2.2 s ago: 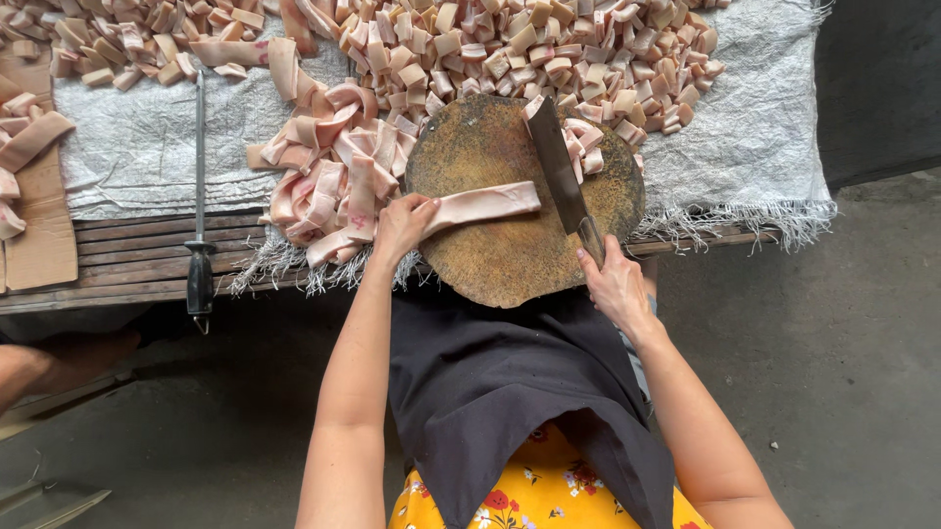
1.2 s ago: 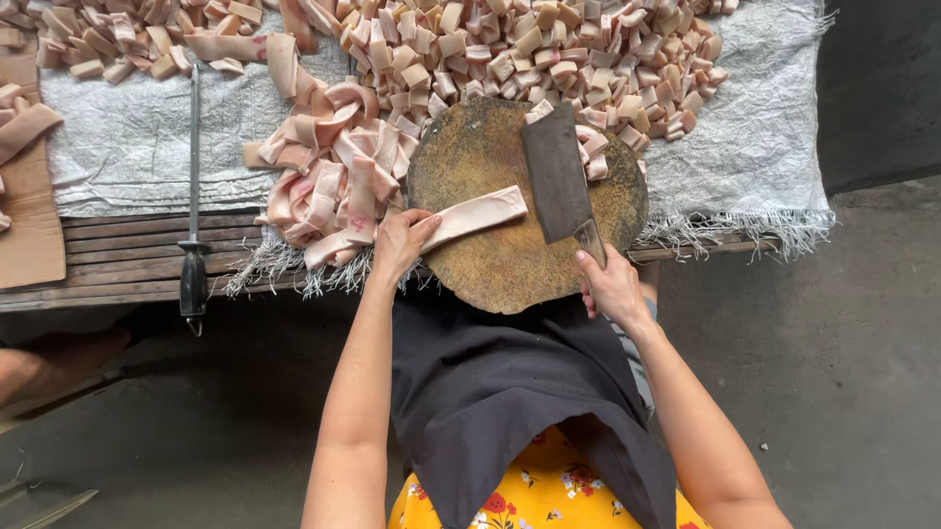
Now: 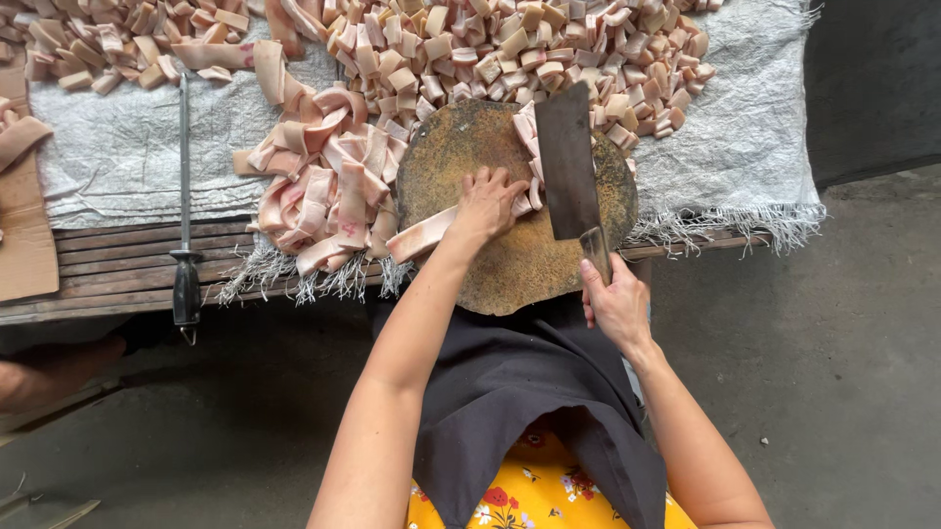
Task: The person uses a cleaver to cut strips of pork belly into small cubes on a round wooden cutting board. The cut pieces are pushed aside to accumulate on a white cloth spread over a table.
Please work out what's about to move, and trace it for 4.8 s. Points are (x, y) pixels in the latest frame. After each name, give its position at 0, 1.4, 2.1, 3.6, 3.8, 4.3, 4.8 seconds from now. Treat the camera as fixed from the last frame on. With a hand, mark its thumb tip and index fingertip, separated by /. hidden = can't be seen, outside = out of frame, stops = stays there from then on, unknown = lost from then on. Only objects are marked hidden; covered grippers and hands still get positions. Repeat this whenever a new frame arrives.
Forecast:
cleaver: (569, 169) (514, 194) (493, 184) (532, 163) (546, 145) (534, 180) (495, 188)
long pork belly strip: (438, 229) (455, 219) (460, 224) (438, 239) (457, 230) (462, 222) (471, 219)
left hand: (503, 205)/(524, 186) (435, 249)/(425, 212) (454, 241)/(448, 208) (500, 219)/(488, 191) (461, 238)/(439, 199) (452, 244)/(437, 216) (468, 240)/(456, 204)
right hand: (582, 264)/(584, 272) (548, 271)/(562, 274) (528, 255)/(548, 251) (559, 243)/(566, 251) (563, 254)/(573, 251) (557, 263)/(573, 266) (528, 267)/(548, 261)

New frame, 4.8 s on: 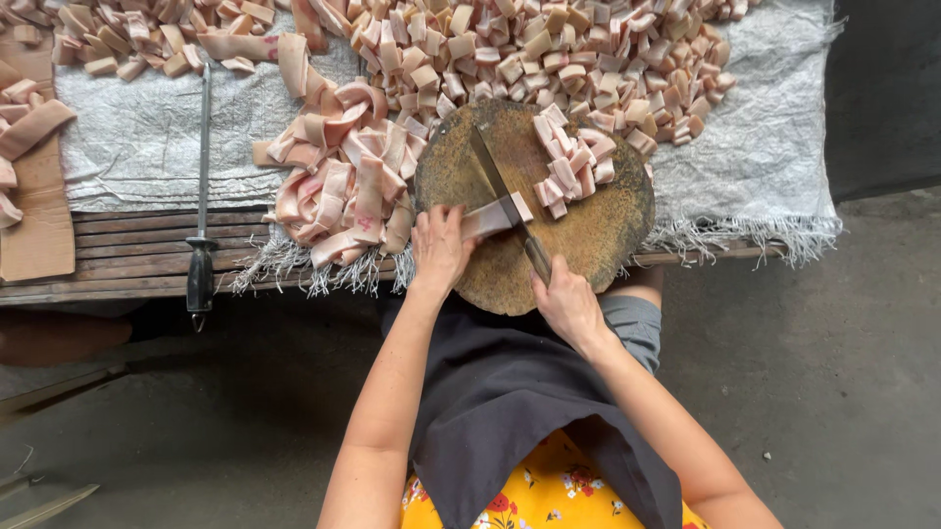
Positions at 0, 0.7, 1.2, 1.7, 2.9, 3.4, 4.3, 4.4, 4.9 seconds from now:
cleaver: (501, 191) (575, 158) (523, 157) (503, 182) (540, 189) (503, 183) (514, 168) (515, 148) (511, 128)
long pork belly strip: (476, 222) (482, 236) (471, 231) (458, 244) (481, 216) (484, 213) (493, 209) (498, 202) (503, 199)
left hand: (473, 242)/(462, 207) (495, 218)/(519, 193) (504, 219)/(496, 201) (498, 221)/(491, 198) (477, 236)/(463, 205) (472, 222)/(464, 212) (484, 214)/(474, 209) (489, 210)/(481, 208) (501, 217)/(487, 194)
right hand: (532, 270)/(552, 264) (586, 261)/(588, 270) (557, 263)/(571, 256) (549, 258)/(567, 256) (565, 268)/(580, 267) (536, 263)/(556, 252) (548, 250)/(563, 250) (550, 245)/(564, 241) (563, 242)/(575, 228)

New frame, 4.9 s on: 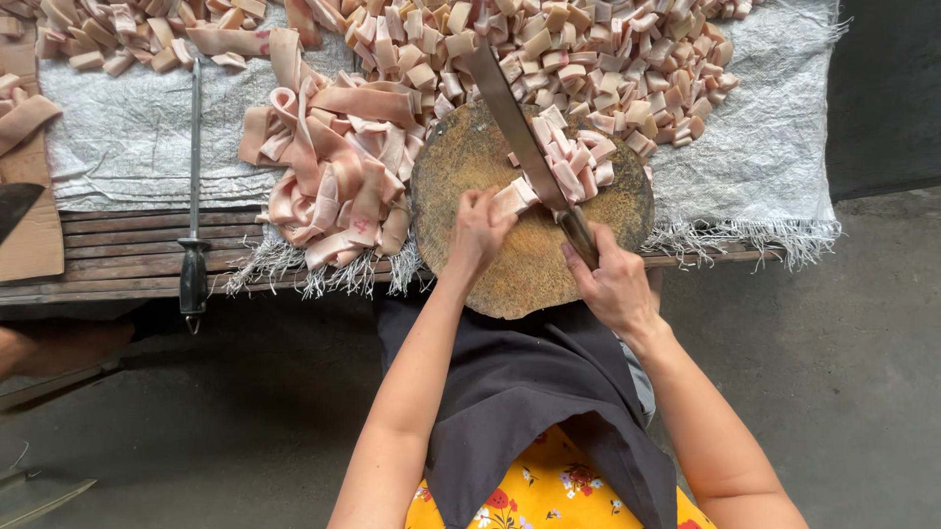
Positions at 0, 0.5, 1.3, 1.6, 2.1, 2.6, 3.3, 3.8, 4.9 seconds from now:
cleaver: (518, 132) (535, 207) (531, 179) (525, 116) (535, 135) (509, 180) (484, 191) (621, 155) (587, 168)
long pork belly strip: (507, 201) (506, 209) (500, 208) (499, 208) (499, 208) (499, 212) (494, 217) hidden hidden
heap of pork cubes: (573, 159) (573, 159) (573, 159) (573, 159) (573, 159) (573, 159) (573, 159) (573, 159) outside
left hand: (505, 220)/(491, 196) (492, 226)/(491, 195) (492, 219)/(483, 188) (485, 209)/(478, 203) (490, 205)/(485, 205) (495, 201)/(486, 204) (486, 210)/(483, 199) (506, 207)/(504, 198) (509, 36)/outside
right hand: (568, 249)/(581, 234) (571, 292)/(588, 284) (557, 263)/(573, 260) (556, 258)/(571, 241) (565, 245)/(578, 237) (546, 261)/(561, 262) (524, 271)/(544, 263) (623, 243)/(623, 252) (591, 261)/(605, 255)

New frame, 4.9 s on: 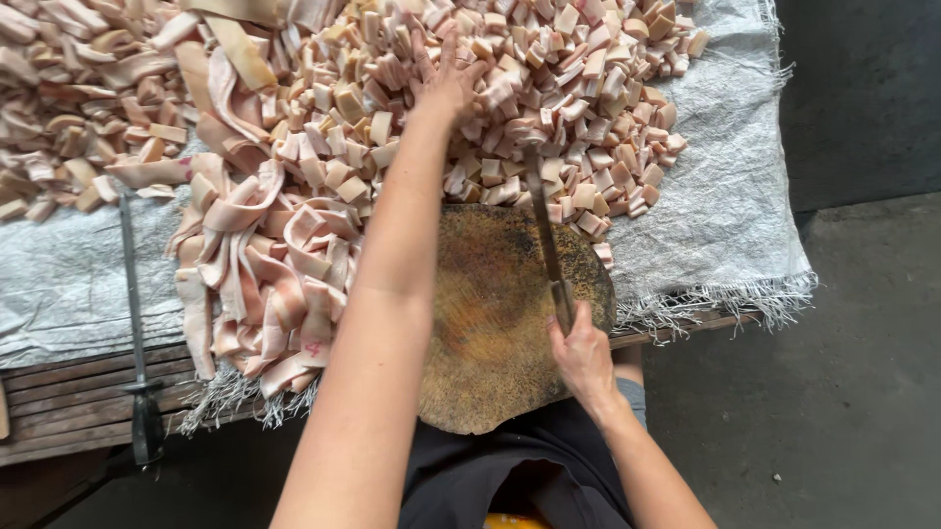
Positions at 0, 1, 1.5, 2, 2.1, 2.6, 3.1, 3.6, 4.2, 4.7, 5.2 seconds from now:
cleaver: (544, 228) (555, 255) (572, 254) (527, 224) (534, 202) (521, 246) (494, 255) (508, 201) (511, 253) (479, 260) (502, 201)
pork belly strip: hidden hidden (371, 238) (484, 274) (484, 273) (476, 282) (476, 280) (485, 270) (481, 274) stops
left hand: (460, 104)/(488, 58) (338, 216)/(322, 207) (382, 246)/(382, 227) (454, 282)/(446, 269) (449, 286)/(444, 271) (445, 288)/(441, 281) (452, 285)/(448, 278) (460, 278)/(459, 268) (465, 277)/(464, 269) (467, 278)/(464, 271) (459, 277)/(456, 266)
right hand: (554, 320)/(569, 312) (571, 341)/(588, 340) (573, 344)/(587, 336) (554, 335)/(570, 315) (553, 332)/(570, 311) (548, 329)/(559, 321) (525, 333)/(544, 316) (541, 315)/(555, 298) (539, 332)/(551, 329) (516, 338)/(535, 330) (529, 334)/(545, 316)

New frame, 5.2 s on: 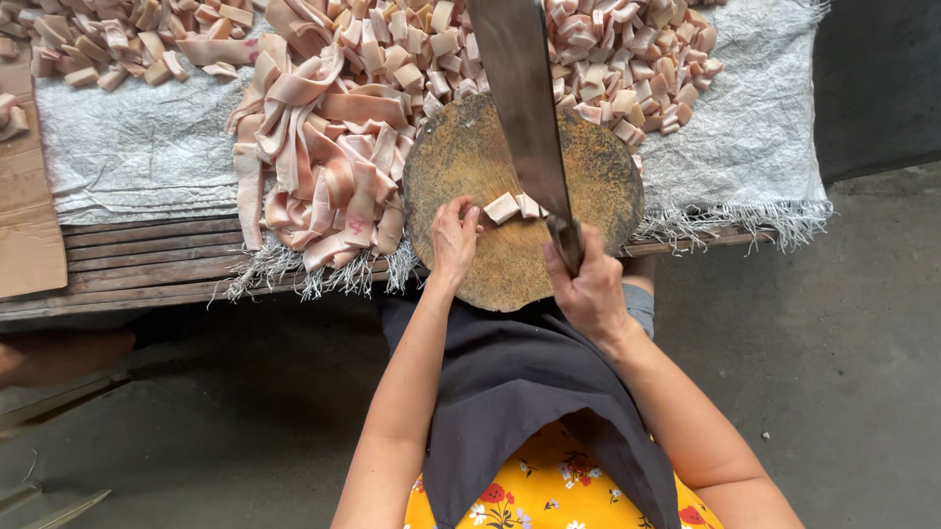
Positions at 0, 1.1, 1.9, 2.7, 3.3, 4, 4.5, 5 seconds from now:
cleaver: (526, 110) (540, 186) (552, 173) (538, 154) (530, 185) (528, 181) (497, 178) (529, 182)
pork belly strip: hidden (333, 239) (505, 212) (492, 207) (486, 208) (488, 204) (495, 203) (496, 207)
small heap of pork cubes: (529, 204) (553, 181) (565, 176) stops
left hand: (474, 208)/(471, 198) (359, 216)/(336, 194) (473, 218)/(470, 207) (466, 213)/(460, 208) (467, 208)/(464, 203) (472, 203)/(470, 195) (482, 202)/(476, 198) (490, 202)/(484, 192)
right hand: (551, 250)/(567, 233) (573, 261)/(588, 250) (571, 251)/(588, 234) (564, 247)/(579, 244) (563, 264)/(572, 269) (559, 262)/(568, 265) (534, 257)/(552, 241) (554, 265)/(565, 264)

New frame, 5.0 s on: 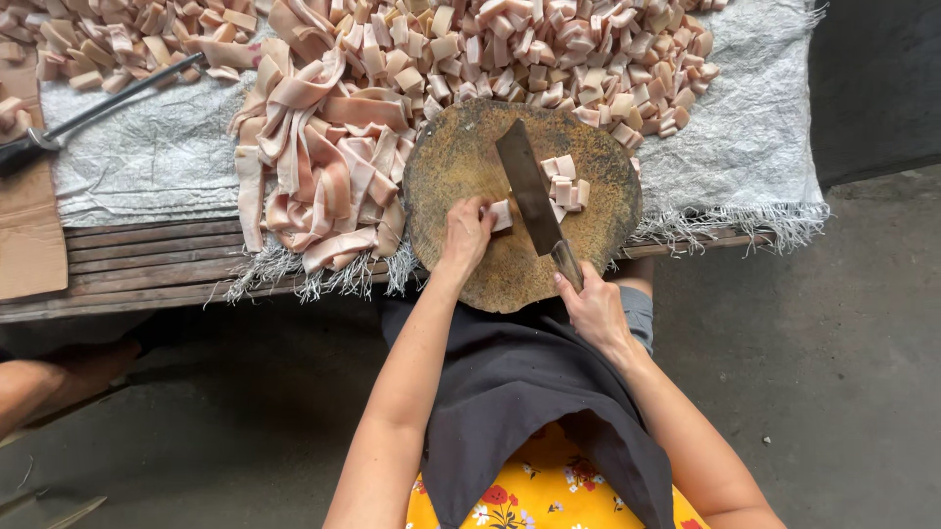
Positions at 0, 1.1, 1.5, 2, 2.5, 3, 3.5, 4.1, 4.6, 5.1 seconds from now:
cleaver: (531, 191) (514, 174) (520, 192) (560, 180) (561, 177) (533, 111) (536, 173) (520, 188) (504, 152) (513, 141)
pork belly strip: (340, 248) (340, 248) (334, 243) (279, 202) (512, 203) (494, 216) (488, 219) (484, 222) (502, 214) (493, 218)
small heap of pork cubes: (566, 187) (566, 187) (543, 190) (571, 191) stops
left hand: (493, 211)/(487, 201) (370, 225)/(366, 211) (343, 259)/(329, 235) (313, 210)/(295, 210) (483, 218)/(473, 201) (464, 227)/(460, 220) (465, 222)/(461, 219) (468, 221)/(462, 217) (484, 217)/(479, 215) (479, 211)/(476, 205)
right hand: (555, 273)/(566, 273) (551, 276)/(558, 266) (558, 271)/(572, 261) (575, 259)/(591, 264) (578, 260)/(595, 256) (564, 249)/(579, 234) (564, 253)/(578, 246) (555, 268)/(573, 271) (542, 260)/(553, 244) (551, 258)/(565, 244)

